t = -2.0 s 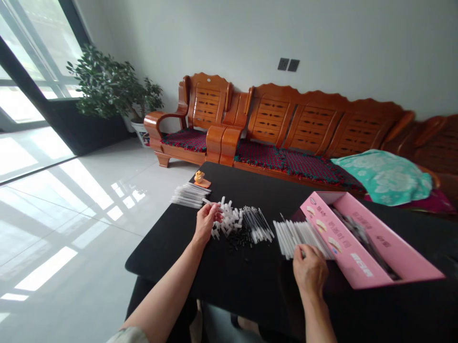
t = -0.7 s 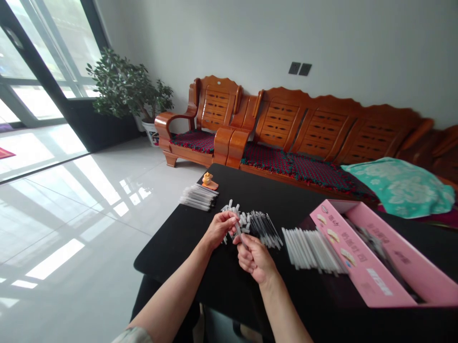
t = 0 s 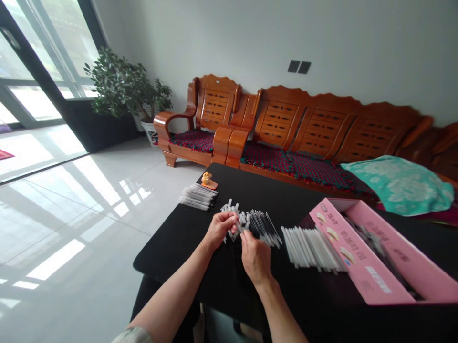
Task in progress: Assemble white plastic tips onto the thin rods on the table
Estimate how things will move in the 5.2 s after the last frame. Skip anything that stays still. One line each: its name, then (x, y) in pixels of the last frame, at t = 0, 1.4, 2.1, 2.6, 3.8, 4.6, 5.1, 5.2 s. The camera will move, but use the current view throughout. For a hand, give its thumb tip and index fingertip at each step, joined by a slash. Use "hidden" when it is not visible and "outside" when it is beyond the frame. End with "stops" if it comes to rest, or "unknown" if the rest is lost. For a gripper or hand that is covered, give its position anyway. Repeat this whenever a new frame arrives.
white translucent pen barrel: (240, 231) (244, 245) (241, 237) (276, 236) hidden hidden hidden hidden
left hand: (237, 218)/(238, 219) (237, 220)/(238, 222) (238, 220)/(239, 222) (239, 223)/(237, 221) (207, 215)/(211, 212) (206, 215)/(205, 213) (201, 212)/(202, 213) (201, 212)/(201, 214)
right hand: (242, 233)/(238, 240) (242, 233)/(231, 240) (243, 235)/(233, 243) (280, 241)/(277, 239) (284, 245)/(283, 242) stops

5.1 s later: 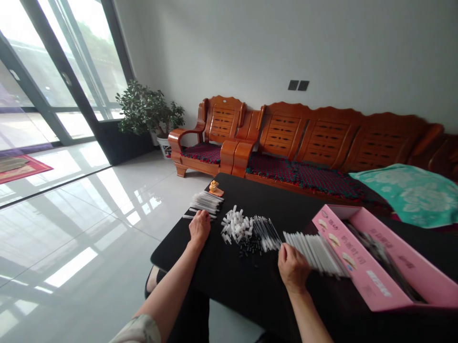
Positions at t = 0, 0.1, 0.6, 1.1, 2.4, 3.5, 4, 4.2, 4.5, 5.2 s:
white translucent pen barrel: (195, 217) (194, 219) (194, 220) (192, 225) (237, 213) stops
left hand: (209, 216)/(209, 217) (208, 216)/(209, 218) (208, 227)/(205, 226) (195, 233)/(193, 217) (242, 217)/(243, 216) (239, 214)/(240, 218) stops
right hand: (284, 247)/(283, 246) (284, 247)/(283, 246) (284, 246)/(283, 245) (283, 244)/(282, 242) (253, 231)/(250, 232) stops

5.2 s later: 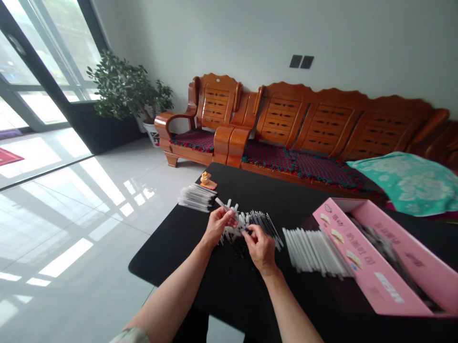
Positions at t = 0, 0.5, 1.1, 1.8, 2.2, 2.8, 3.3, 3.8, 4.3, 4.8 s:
white translucent pen barrel: (229, 212) (227, 210) (222, 207) (238, 220) (249, 245) (242, 225) (249, 233) (324, 242) hidden hidden
thin black ink refill: hidden hidden hidden hidden hidden hidden hidden hidden (271, 222) (256, 224)
left hand: (233, 212)/(234, 215) (232, 211)/(233, 214) (222, 205)/(224, 209) (242, 224)/(244, 224) (237, 219)/(242, 221) (237, 213)/(239, 218) (229, 207)/(232, 212) (237, 222)/(235, 221) (204, 212)/(207, 210) (212, 212)/(213, 212)
right hand: (246, 231)/(247, 229) (251, 232)/(250, 230) (254, 233)/(251, 238) (253, 232)/(250, 230) (246, 232)/(236, 239) (244, 230)/(240, 233) (251, 236)/(248, 242) (318, 241)/(320, 243) (280, 225)/(278, 222) (261, 233)/(258, 229)

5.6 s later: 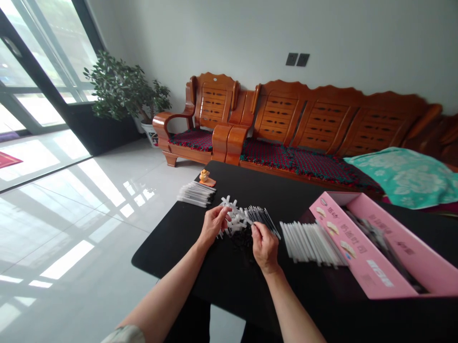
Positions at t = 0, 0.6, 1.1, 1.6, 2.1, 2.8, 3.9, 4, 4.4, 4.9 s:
white translucent pen barrel: (223, 211) (228, 214) (227, 214) (227, 214) (227, 214) (227, 214) (229, 214) (233, 220) (233, 221) (203, 206)
left hand: (227, 206)/(231, 210) (225, 206)/(227, 210) (224, 206)/(226, 211) (224, 206)/(226, 210) (224, 206)/(226, 211) (225, 206)/(226, 211) (226, 209)/(229, 211) (231, 213)/(235, 215) (230, 212)/(234, 214) (209, 200)/(212, 202)
right hand: (255, 228)/(251, 224) (248, 230)/(244, 231) (246, 230)/(243, 231) (244, 230)/(244, 229) (245, 230)/(244, 230) (245, 230)/(243, 230) (250, 229)/(249, 224) (247, 230)/(247, 224) (243, 230)/(241, 228) (254, 225)/(250, 223)

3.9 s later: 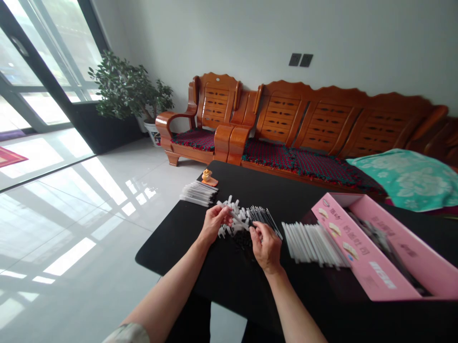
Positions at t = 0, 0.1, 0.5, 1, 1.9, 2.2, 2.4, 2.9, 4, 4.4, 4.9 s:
white translucent pen barrel: (231, 213) (235, 220) (235, 221) (206, 205) (241, 240) (237, 232) (236, 227) (235, 237) (320, 238) hidden hidden
left hand: (228, 208)/(232, 211) (234, 213)/(238, 215) (233, 211)/(236, 214) (212, 200)/(215, 201) (235, 217)/(238, 219) (233, 213)/(238, 221) (232, 212)/(237, 219) (229, 211)/(234, 219) (234, 217)/(234, 215) (208, 207)/(212, 201) (206, 210)/(209, 206)
right hand: (252, 229)/(251, 224) (250, 230)/(249, 224) (245, 230)/(243, 228) (256, 225)/(252, 223) (239, 226)/(231, 233) (238, 229)/(231, 236) (239, 228)/(234, 235) (234, 226)/(226, 237) (315, 233)/(316, 235) (277, 224)/(277, 222) (275, 228)/(274, 226)

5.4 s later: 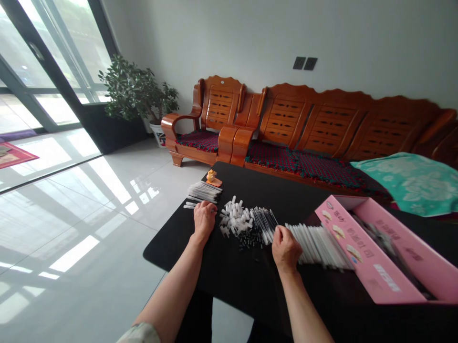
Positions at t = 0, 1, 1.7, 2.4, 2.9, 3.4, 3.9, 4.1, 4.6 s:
white translucent pen barrel: (200, 205) (229, 224) (240, 216) stops
thin black ink refill: (274, 219) (255, 228) hidden hidden hidden hidden hidden hidden hidden
left hand: (215, 212)/(217, 211) (253, 231)/(257, 231) (237, 210)/(240, 213) stops
right hand: (279, 229)/(277, 227) (257, 233)/(253, 230) stops

